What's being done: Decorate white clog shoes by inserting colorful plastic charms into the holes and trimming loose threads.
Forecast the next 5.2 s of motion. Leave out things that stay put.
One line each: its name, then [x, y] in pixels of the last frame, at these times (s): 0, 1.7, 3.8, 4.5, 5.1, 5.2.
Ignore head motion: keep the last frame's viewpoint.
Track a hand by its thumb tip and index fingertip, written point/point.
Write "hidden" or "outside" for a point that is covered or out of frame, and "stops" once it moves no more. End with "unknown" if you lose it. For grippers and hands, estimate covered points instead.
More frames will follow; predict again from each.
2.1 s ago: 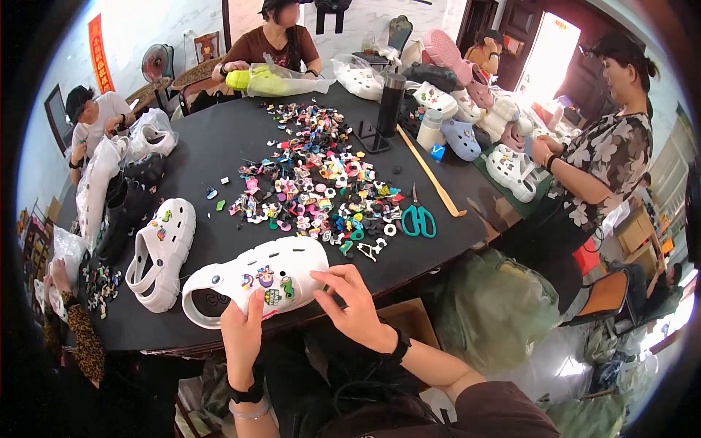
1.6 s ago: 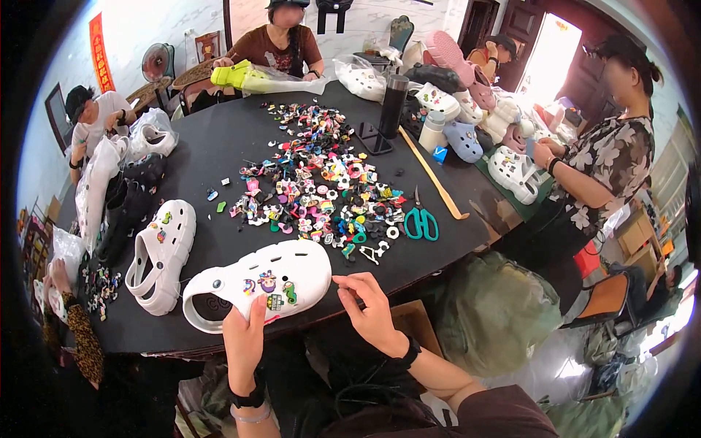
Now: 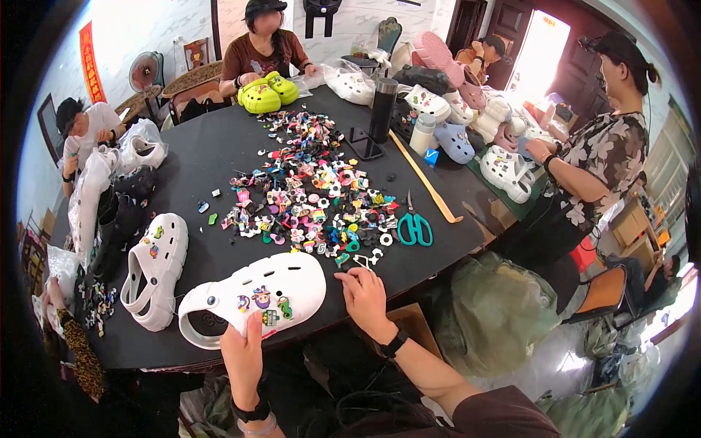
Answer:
white clog with purple and green charms: [253, 298] [252, 297] [252, 298] [254, 297] [228, 306] [228, 306]
left hand: [255, 313]/[254, 308] [258, 306]/[255, 301] [259, 307]/[255, 305] [266, 303]/[260, 304] [133, 436]/[118, 335] [135, 437]/[125, 332]

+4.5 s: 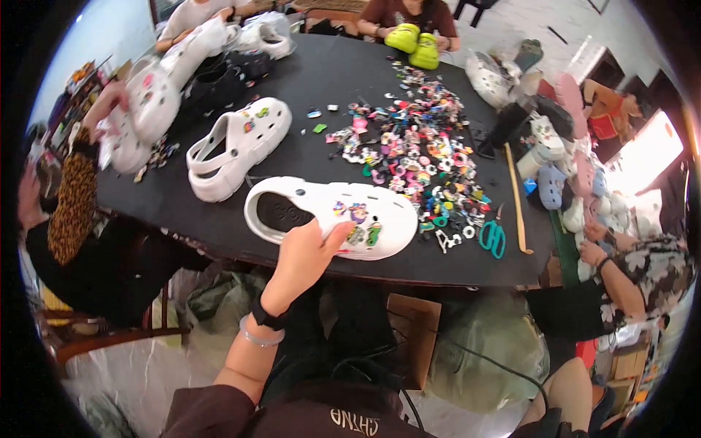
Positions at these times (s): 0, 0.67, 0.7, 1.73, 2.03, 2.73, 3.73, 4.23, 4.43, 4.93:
white clog with purple and green charms: [331, 217] [346, 207] [346, 207] [346, 207] [346, 207] [338, 225] [330, 215] stops
left hand: [346, 227]/[334, 226] [201, 334]/[274, 156] [219, 343]/[305, 157] [110, 67]/[155, 10] [118, 183]/[144, 97] [331, 273]/[311, 256] [326, 259]/[328, 256] stops
right hand: [513, 433]/[557, 420] outside outside outside unknown

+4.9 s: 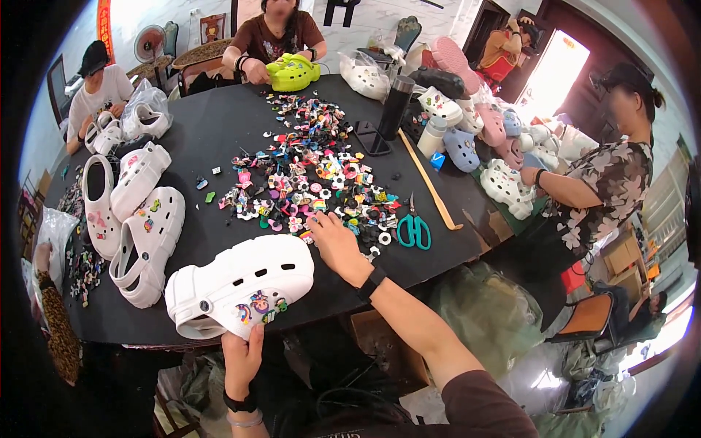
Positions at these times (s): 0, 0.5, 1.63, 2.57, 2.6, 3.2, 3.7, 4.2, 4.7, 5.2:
white clog with purple and green charms: [241, 286] [246, 301] [239, 311] [249, 315] [254, 318] [244, 286] [245, 291] [279, 293] [302, 284] [357, 252]
white clog with green and yellow charms: [147, 245] [147, 245] [147, 245] [147, 245] [147, 245] [147, 245] [159, 254] [229, 297] [230, 296] [350, 329]
left hand: [258, 325]/[259, 321] [260, 322]/[258, 316] [272, 332]/[270, 323] [288, 326]/[285, 322] [292, 326]/[290, 323] [220, 300]/[181, 277] [152, 289]/[143, 279] [233, 349]/[204, 331] [239, 361]/[207, 342] [256, 377]/[241, 356]
right hand: [315, 237]/[310, 220] [322, 236]/[312, 226] [319, 229]/[319, 217] [336, 306]/[341, 259] [338, 314]/[347, 262] [314, 334]/[329, 289] [253, 356]/[248, 337] [336, 351]/[328, 343] [277, 379]/[249, 351] [442, 299]/[425, 299]

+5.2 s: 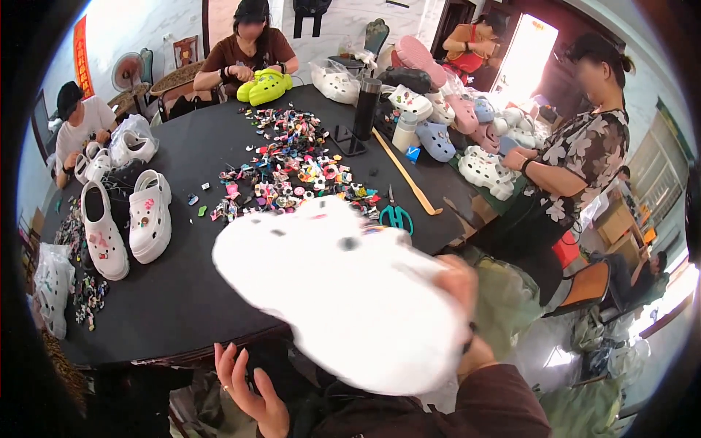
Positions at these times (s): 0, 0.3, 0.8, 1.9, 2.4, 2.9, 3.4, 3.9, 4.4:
white clog with purple and green charms: [334, 230] [515, 266] [468, 192] [463, 195] stops
white clog with green and yellow charms: [340, 307] [489, 196] [461, 162] [429, 164] stops
white clog with pink and red charms: [104, 230] [104, 230] [104, 230] [101, 229] [111, 217] [170, 205] [238, 247] [238, 247] [244, 260]
white clog with pink and brown charms: [150, 216] [150, 216] [150, 216] [150, 216] [152, 217] [178, 263] [207, 304] stops
left hand: [260, 369]/[244, 349] [241, 357]/[238, 346] [229, 359]/[225, 349] [114, 226]/[107, 202] [136, 208]/[139, 198] [143, 237]/[147, 235] [185, 266]/[188, 268] [194, 333]/[172, 331] [211, 339]/[183, 307]
right hand: [422, 271]/[408, 275] [567, 201]/[552, 197] [467, 162]/[470, 169] [310, 279]/[306, 264] [310, 280]/[304, 266] [306, 278]/[303, 264] [308, 277]/[304, 261] [305, 257]/[303, 247] [270, 277]/[274, 245]

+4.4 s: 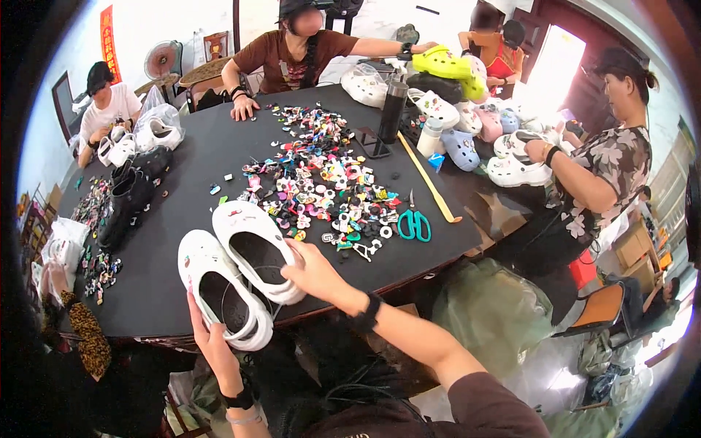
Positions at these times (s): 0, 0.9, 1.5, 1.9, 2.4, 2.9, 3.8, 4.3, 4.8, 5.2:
white clog with pink and red charms: [259, 251] [282, 254] [282, 254] [282, 254] [282, 254] [282, 254] [282, 254] [282, 254] [282, 254] [291, 253]
white clog with pink and brown charms: [222, 289] [224, 282] [224, 282] [224, 282] [224, 282] [224, 282] [224, 282] [224, 282] [224, 282] [226, 273]
teal-handled scissors: [413, 220] [416, 217] [372, 344] [344, 358] [347, 360] [427, 237] [421, 231] stops
thin loose thread: hidden hidden [295, 323] [296, 332] [289, 347] [220, 375] [324, 328] hidden hidden hidden
left hand: [218, 324]/[194, 291] [242, 340]/[227, 322] [283, 337]/[280, 334] [285, 344]/[282, 345] [276, 352]/[274, 353] [193, 421]/[199, 418] [245, 372]/[236, 358] [256, 359]/[254, 349] [244, 317]/[221, 294] [261, 317]/[247, 301]
right hand: [284, 270]/[291, 239] [415, 220]/[429, 218] [375, 367]/[368, 343] [349, 375]/[341, 362] [351, 382]/[348, 360] [427, 250]/[437, 233] [336, 348]/[337, 342] [420, 348]/[421, 345] [355, 258]/[349, 245] [307, 257]/[311, 229]

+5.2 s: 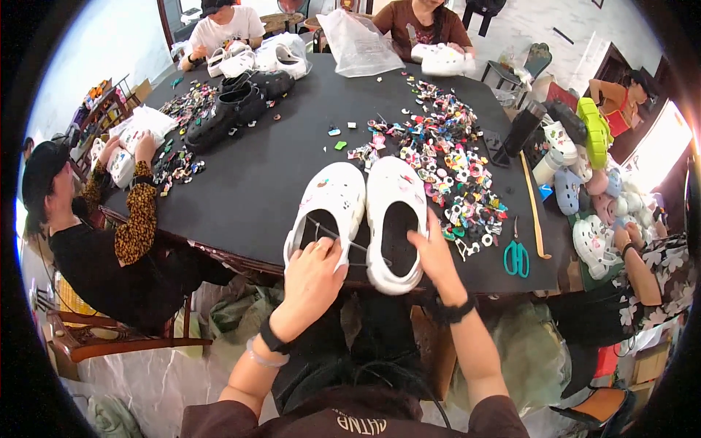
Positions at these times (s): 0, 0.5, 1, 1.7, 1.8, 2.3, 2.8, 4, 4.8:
white clog with pink and red charms: [396, 222] [384, 255] [380, 279] [357, 263] [358, 264] [359, 266] [349, 288] stops
white clog with pink and brown charms: [325, 216] [319, 231] [323, 247] [301, 227] [300, 228] [299, 231] [296, 233] [295, 235] [289, 239]
small grey and white charm: hidden hidden [436, 222] [436, 222] [436, 222] [435, 217] [328, 236] [317, 240] [312, 242]
left hand: [343, 272]/[336, 251] [276, 252]/[273, 237] [335, 302]/[331, 271] [313, 245]/[315, 240] [319, 249]/[319, 241] [315, 249]/[311, 237] [321, 254]/[314, 240] [316, 260]/[316, 249] [315, 261]/[312, 247]
right hand: [410, 233]/[421, 207] [379, 294]/[420, 261] [358, 330]/[412, 286] [359, 319]/[382, 282] [416, 270]/[416, 258] [432, 218]/[436, 211] [334, 239]/[335, 229] [319, 244]/[305, 204] [313, 243]/[288, 202]

